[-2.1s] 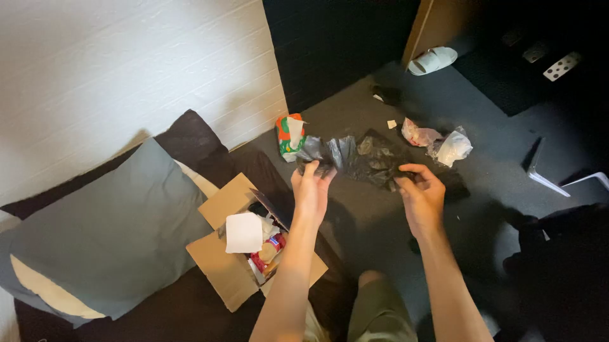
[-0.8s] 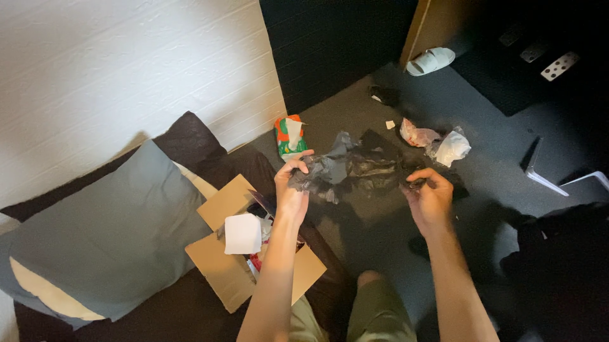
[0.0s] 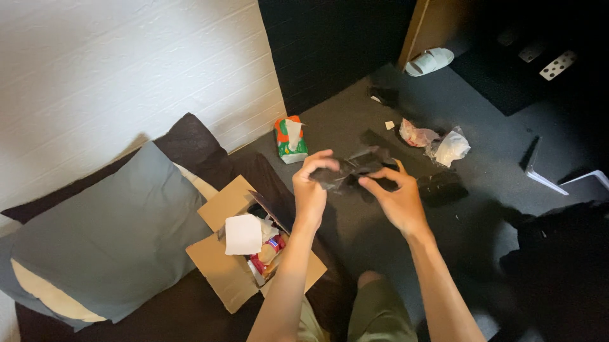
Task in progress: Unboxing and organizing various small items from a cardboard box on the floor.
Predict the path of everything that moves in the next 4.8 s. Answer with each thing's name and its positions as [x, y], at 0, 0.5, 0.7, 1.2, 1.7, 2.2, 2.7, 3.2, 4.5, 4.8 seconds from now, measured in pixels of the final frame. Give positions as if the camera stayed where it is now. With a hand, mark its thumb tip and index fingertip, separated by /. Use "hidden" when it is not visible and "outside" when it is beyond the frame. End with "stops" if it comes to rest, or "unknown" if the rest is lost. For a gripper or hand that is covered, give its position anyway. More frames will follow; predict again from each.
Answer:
crumpled black plastic wrap: [352, 168] [353, 172] [349, 177] [350, 178] [354, 185] [348, 184] [230, 207] [248, 219] hidden hidden
left hand: [330, 174]/[335, 168] [349, 174]/[343, 174] [335, 174]/[335, 171] [337, 178]/[335, 179] [319, 177]/[322, 173] [341, 188]/[346, 179] [238, 219]/[224, 207] [261, 236]/[254, 224] [328, 145]/[330, 131] [352, 198]/[349, 167]
right hand: [362, 183]/[366, 180] [365, 172]/[368, 174] [357, 182]/[358, 187] [352, 187]/[356, 185] [398, 180]/[393, 180] [357, 199]/[352, 190] [336, 210]/[326, 202] [345, 207]/[336, 204] [401, 170]/[393, 167] [416, 167]/[412, 161]

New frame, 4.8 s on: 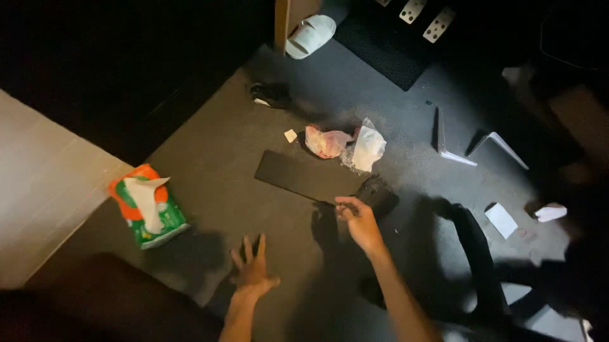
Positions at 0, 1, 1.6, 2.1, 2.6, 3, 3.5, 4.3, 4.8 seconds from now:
bubble wrap with red fragile tape: [346, 145] [322, 190] [296, 321] [291, 336] [290, 328] [277, 341] outside outside outside
left hand: [279, 280]/[261, 235] [278, 264]/[262, 259] [240, 301]/[283, 295] [245, 329]/[235, 305] outside outside outside outside outside
right hand: [343, 210]/[337, 201] [333, 209]/[328, 196] outside outside outside outside outside outside outside

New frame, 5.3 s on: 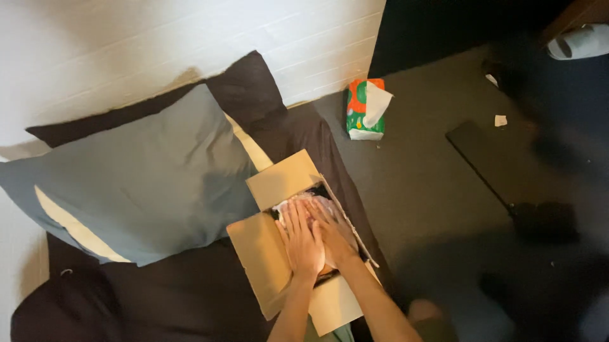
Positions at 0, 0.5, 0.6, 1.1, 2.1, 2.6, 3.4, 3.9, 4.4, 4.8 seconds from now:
bubble wrap with red fragile tape: [303, 211] [305, 212] [305, 211] [302, 214] hidden hidden [320, 224] stops
long black shelf board: [493, 171] [493, 171] [493, 171] [493, 171] [493, 171] [498, 185] [432, 219] [468, 233] [449, 224] [440, 240]
black plastic-wrapped packet: [544, 221] [544, 221] [544, 221] [544, 221] [544, 221] [569, 242] [493, 296] outside hidden hidden
right hand: [307, 239]/[303, 209] [311, 228]/[308, 197] [309, 226]/[307, 199] [303, 257]/[311, 215] [518, 215]/[530, 203] [515, 200]/[565, 175] [515, 228]/[585, 236] [559, 321]/[587, 301] outside outside

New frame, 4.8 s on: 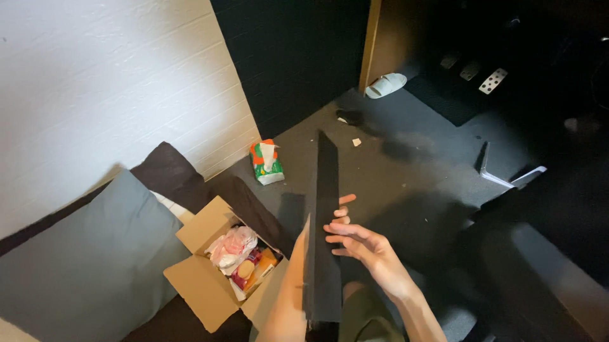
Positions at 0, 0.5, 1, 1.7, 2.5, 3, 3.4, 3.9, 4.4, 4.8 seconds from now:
long black shelf board: [325, 228] [326, 233] [314, 205] [297, 188] [292, 190] [299, 194] [301, 194] [299, 206] [312, 198] [316, 190]
thin metal screw: hidden hidden [369, 215] [362, 223] [378, 184] [352, 192] [351, 205] [341, 249] [333, 281] [332, 277]
thin metal screw: hidden hidden [279, 139] [273, 113] [278, 113] [295, 115] [294, 113] [291, 117] [303, 106] [309, 99]
left hand: [317, 200]/[337, 201] [318, 216]/[334, 212] [282, 186]/[283, 190] [268, 174]/[272, 173] [265, 177]/[260, 178] [275, 176]/[268, 177] [274, 177]/[271, 177] [281, 181]/[298, 179] [295, 181]/[312, 169] [299, 173]/[319, 160]
right hand: [346, 239]/[331, 229] [348, 232]/[333, 219] [383, 207]/[363, 200] [379, 212]/[372, 211] [389, 185]/[381, 179] [356, 193]/[355, 189] [373, 200]/[371, 195] [362, 240]/[360, 235] [347, 281]/[349, 274] [343, 282]/[343, 273]

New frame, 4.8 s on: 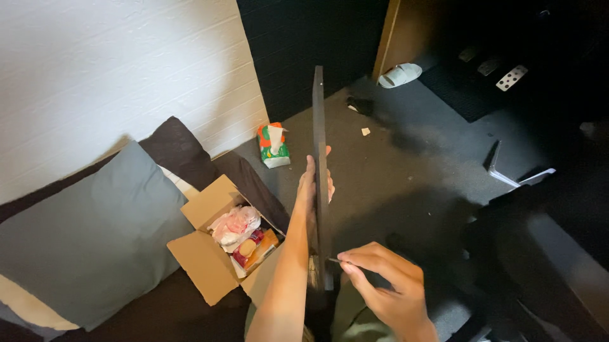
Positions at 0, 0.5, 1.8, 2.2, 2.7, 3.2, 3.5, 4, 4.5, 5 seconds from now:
long black shelf board: [322, 179] [331, 165] [330, 192] [324, 198] [319, 201] [314, 206] [315, 213] [313, 217] stops
thin metal screw: [335, 260] [335, 239] [356, 274] [357, 277] [357, 277] [353, 282] [345, 301] [337, 311] [338, 317] [338, 317]
thin metal screw: [322, 84] [336, 74] hidden [354, 126] [352, 128] [386, 129] [395, 143] [349, 136] [334, 132] [333, 134]
left hand: [307, 158]/[327, 147] [318, 144]/[338, 138] [319, 174]/[316, 164] [315, 188]/[306, 172] [308, 191]/[300, 176] [300, 194]/[291, 182] [299, 194]/[301, 185] [297, 196]/[307, 195] [299, 198]/[312, 199] [300, 200]/[314, 200]
right hand: [345, 266]/[346, 257] [342, 244]/[344, 235] [382, 160]/[378, 156] [360, 129]/[354, 130] [369, 124]/[365, 128] [396, 136]/[392, 134] [399, 144]/[398, 146] [368, 132]/[369, 129] [345, 132]/[347, 127] [341, 134]/[343, 129]

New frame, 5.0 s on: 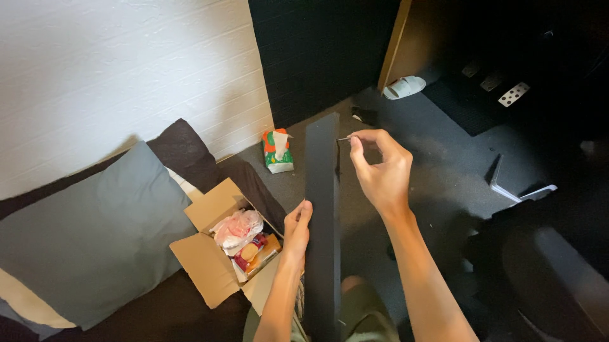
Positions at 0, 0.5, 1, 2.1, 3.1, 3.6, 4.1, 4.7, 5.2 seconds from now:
long black shelf board: [323, 222] [320, 225] [331, 226] [355, 180] [337, 188] [357, 195] [361, 203] [354, 164] [345, 128]
thin metal screw: [342, 322] [340, 321] [349, 324] hidden [359, 259] [345, 267] [334, 273] [302, 183] [298, 136]
thin metal screw: [344, 139] [343, 143] [354, 143] hidden hidden [330, 126] [331, 125] [375, 109] [368, 92]
left hand: [307, 203]/[320, 204] [307, 204]/[317, 202] [318, 205]/[325, 202] [327, 194]/[324, 183] [316, 195]/[315, 179] [339, 215]/[345, 204] [324, 224]/[333, 219] [286, 191]/[310, 181] [276, 159]/[294, 158]
right hand: [353, 139]/[355, 134] [351, 143]/[351, 141] [357, 145]/[358, 142] [384, 178]/[359, 177] [352, 221]/[360, 181] [371, 207]/[343, 202] [376, 200]/[359, 209] [361, 170]/[357, 165] [344, 130]/[343, 129]

